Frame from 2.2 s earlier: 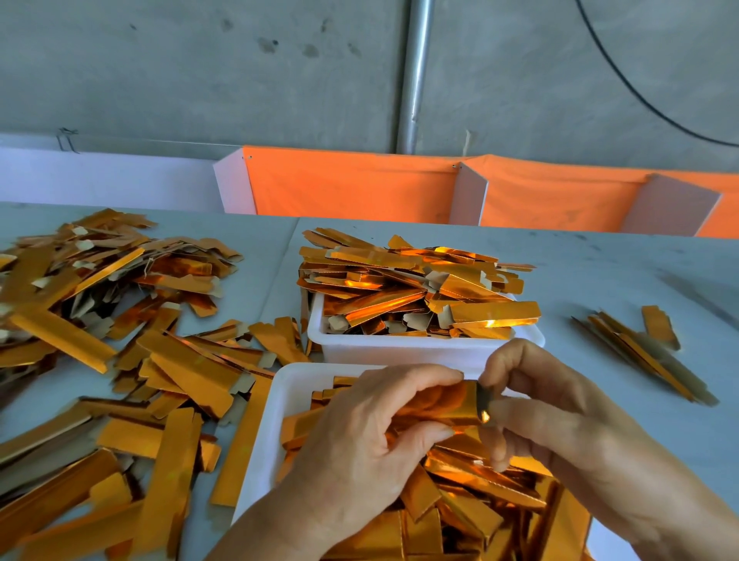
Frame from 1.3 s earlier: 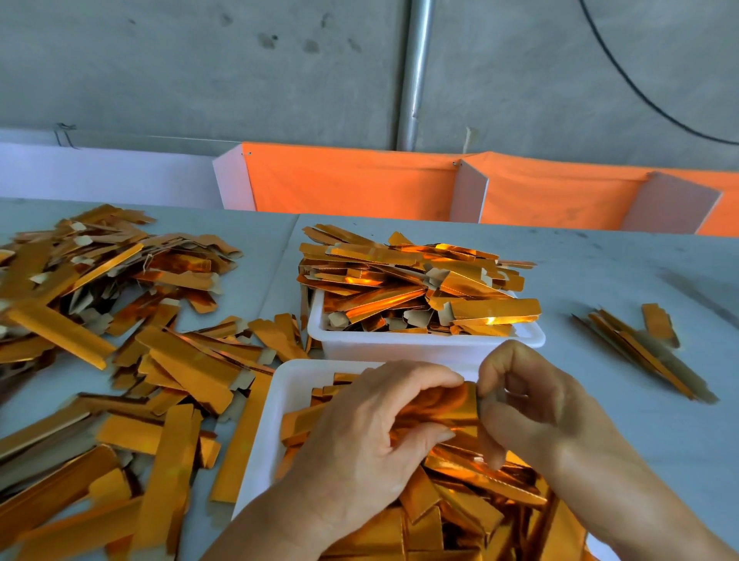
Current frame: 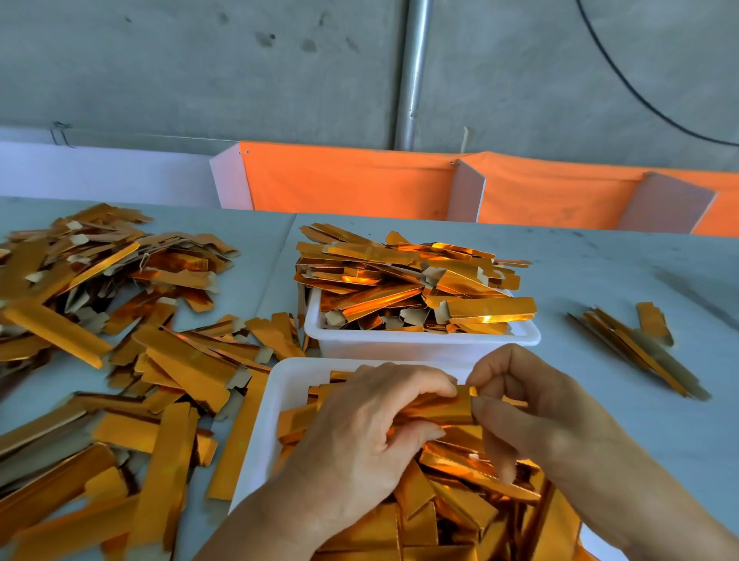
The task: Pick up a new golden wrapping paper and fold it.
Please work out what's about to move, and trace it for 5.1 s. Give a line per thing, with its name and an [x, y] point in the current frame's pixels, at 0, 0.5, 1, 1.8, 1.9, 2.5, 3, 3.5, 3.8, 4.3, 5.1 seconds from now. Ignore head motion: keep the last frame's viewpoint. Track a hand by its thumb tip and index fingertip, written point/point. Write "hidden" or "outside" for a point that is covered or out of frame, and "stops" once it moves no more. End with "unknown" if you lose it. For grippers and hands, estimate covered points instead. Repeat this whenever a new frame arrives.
golden paper wrapper: [433, 408] [436, 407] [443, 406] [427, 399] [431, 400] [417, 355] [440, 399] [441, 403] [435, 397] [428, 393] [445, 391]
left hand: [458, 431]/[460, 373] [449, 428]/[467, 386] [452, 427]/[470, 377] [453, 412]/[453, 334] [453, 413]/[455, 329] [419, 367]/[422, 334] [457, 405]/[469, 354] [486, 433]/[461, 351] [467, 417]/[468, 349] [451, 398]/[464, 347] [470, 420]/[463, 321]
right hand: [465, 401]/[464, 393] [472, 403]/[471, 401] [501, 403]/[472, 386] [489, 393]/[426, 399] [489, 387]/[414, 398] [400, 435]/[438, 404] [512, 341]/[464, 351] [484, 379]/[461, 362] [484, 382]/[468, 360] [483, 385]/[468, 366] [491, 401]/[479, 372]

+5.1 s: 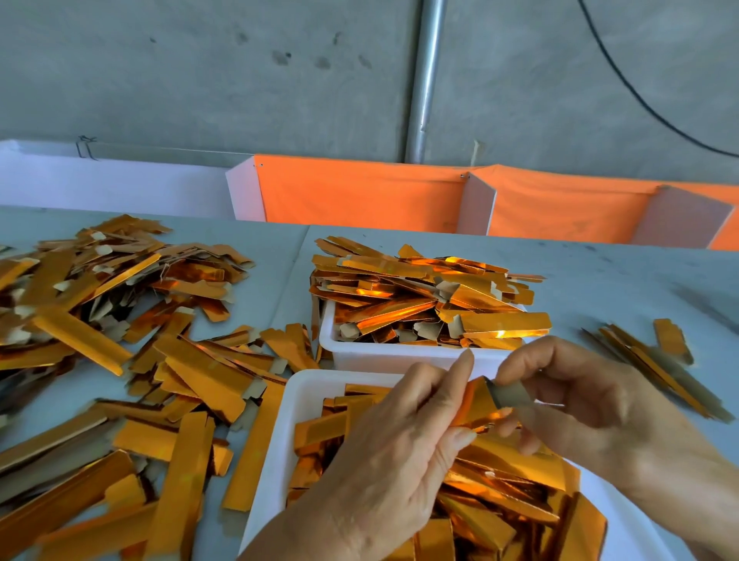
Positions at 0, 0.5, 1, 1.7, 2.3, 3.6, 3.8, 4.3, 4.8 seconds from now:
golden paper wrapper: [464, 408] [458, 413] [452, 416] [456, 416] [460, 417] [456, 463] [461, 469] [457, 481] [457, 481]
golden paper wrapper: [505, 325] [505, 325] [505, 325] [505, 325] [505, 325] [505, 325] [505, 325] [486, 306] hidden
left hand: [490, 438]/[482, 338] [492, 454]/[485, 397] [487, 445]/[482, 392] [487, 448]/[481, 392] [481, 443]/[487, 403] [504, 492]/[496, 429] [508, 486]/[491, 449] [451, 400]/[458, 406] [441, 377]/[445, 357]
right hand: [510, 419]/[498, 390] [484, 399]/[494, 402] [514, 434]/[493, 393] [500, 414]/[494, 392] [496, 415]/[497, 397] [516, 332]/[503, 336] [500, 321]/[489, 313] [483, 326]/[476, 296] [475, 337]/[452, 325]

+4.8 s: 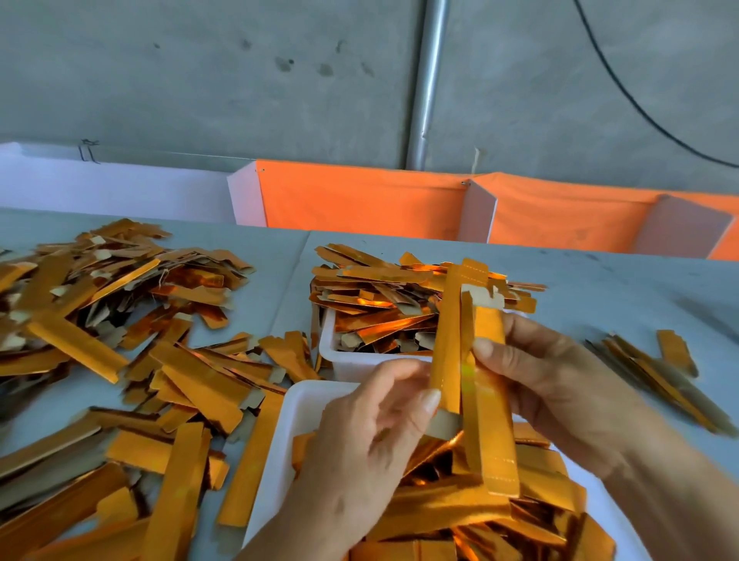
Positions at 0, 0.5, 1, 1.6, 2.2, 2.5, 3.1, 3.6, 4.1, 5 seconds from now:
golden paper wrapper: hidden hidden hidden [459, 428] [448, 437] [461, 449] [494, 455] [477, 459] [479, 477] [457, 471]
golden paper wrapper: [447, 347] [432, 349] [334, 311] stops
left hand: [446, 393]/[450, 371] [429, 399]/[422, 392] [511, 446]/[463, 334] [490, 458]/[476, 374] [478, 433]/[455, 370] [474, 445]/[462, 379] [508, 461]/[475, 357] [496, 442]/[466, 380] [495, 451]/[458, 399] [476, 427]/[483, 383]
right hand: [481, 351]/[457, 339] [467, 376]/[449, 353] [471, 389]/[451, 370] [507, 395]/[487, 355] [479, 428]/[461, 403] [464, 421]/[455, 421] [497, 409]/[475, 401] [496, 417]/[468, 404] [495, 424]/[460, 411] [498, 437]/[498, 419]

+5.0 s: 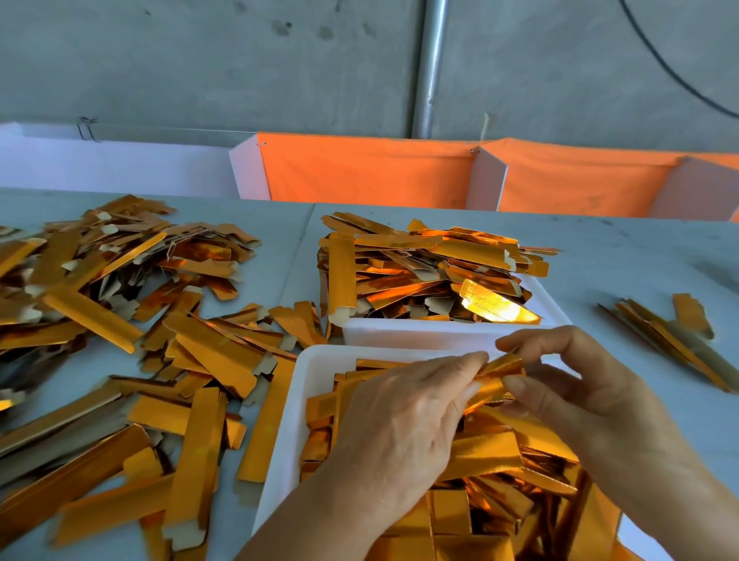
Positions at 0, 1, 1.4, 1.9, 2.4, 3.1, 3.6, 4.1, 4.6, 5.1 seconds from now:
golden paper wrapper: [484, 384] [465, 380] [459, 374] [461, 380] [458, 384] [466, 397] [467, 395] [468, 400] stops
left hand: [489, 381]/[495, 340] [504, 402]/[491, 335] [492, 395]/[481, 340] [489, 402]/[488, 349] [487, 401]/[489, 353] [498, 422]/[497, 368] [496, 420]/[497, 366] [493, 421]/[497, 372] [493, 419]/[497, 371] [495, 420]/[498, 366]
right hand: [511, 390]/[512, 373] [493, 391]/[484, 359] [514, 413]/[500, 338] [529, 390]/[508, 363] [508, 404]/[498, 378] [501, 400]/[511, 391] [538, 408]/[496, 379] [508, 406]/[501, 388] [520, 404]/[504, 389] [502, 402]/[496, 392]

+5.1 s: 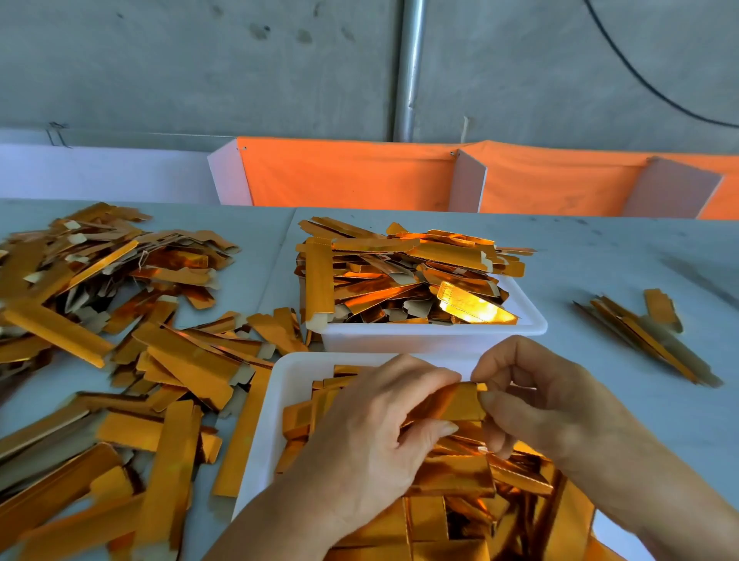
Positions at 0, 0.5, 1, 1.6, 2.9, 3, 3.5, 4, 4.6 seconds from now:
golden paper wrapper: [445, 404] [455, 405] [449, 398] [468, 407] [456, 401] [456, 401] [458, 409] [450, 406] [461, 339]
left hand: [468, 422]/[471, 368] [469, 421]/[472, 370] [476, 417]/[465, 372] [475, 425]/[477, 392] [481, 412]/[483, 376] [478, 414]/[482, 376] [484, 418]/[489, 378] [483, 429]/[479, 366] [465, 408]/[480, 321]
right hand: [475, 404]/[469, 394] [471, 397]/[473, 391] [471, 397]/[472, 386] [490, 403]/[488, 390] [518, 406]/[480, 378] [515, 405]/[482, 380] [518, 393]/[487, 388] [510, 407]/[486, 396] [497, 410]/[473, 386]

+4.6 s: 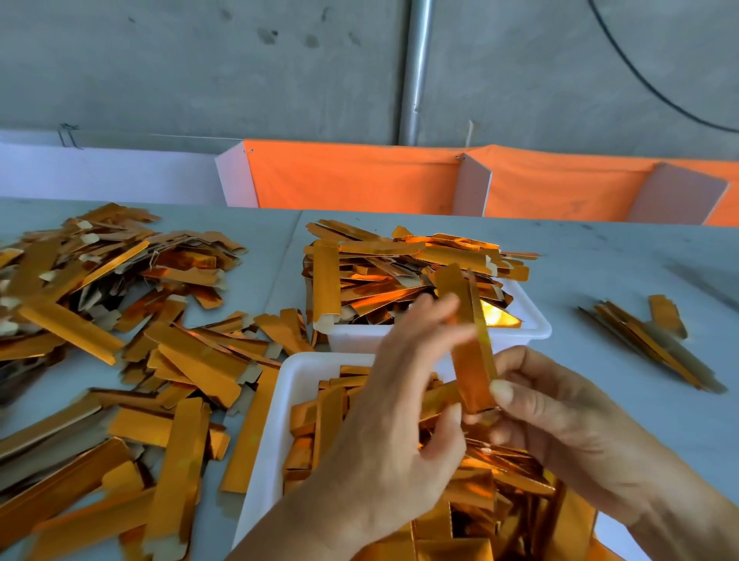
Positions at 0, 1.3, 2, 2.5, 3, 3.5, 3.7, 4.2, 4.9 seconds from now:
golden paper wrapper: [466, 341] [448, 377] [458, 374] [461, 377] [440, 380] [441, 386] [445, 390] stops
left hand: [470, 409]/[485, 324] [486, 406]/[464, 329] [467, 398]/[470, 318] [466, 401]/[473, 321] [474, 402]/[461, 356] [472, 410]/[460, 366] [478, 414]/[464, 366] [476, 418]/[470, 372] [470, 414]/[462, 374]
right hand: [501, 410]/[477, 388] [521, 373]/[480, 344] [505, 394]/[490, 367] [494, 398]/[494, 359] [502, 373]/[485, 365] [495, 393]/[489, 370] [475, 392]/[485, 386] [506, 400]/[478, 376] [473, 393]/[479, 375]

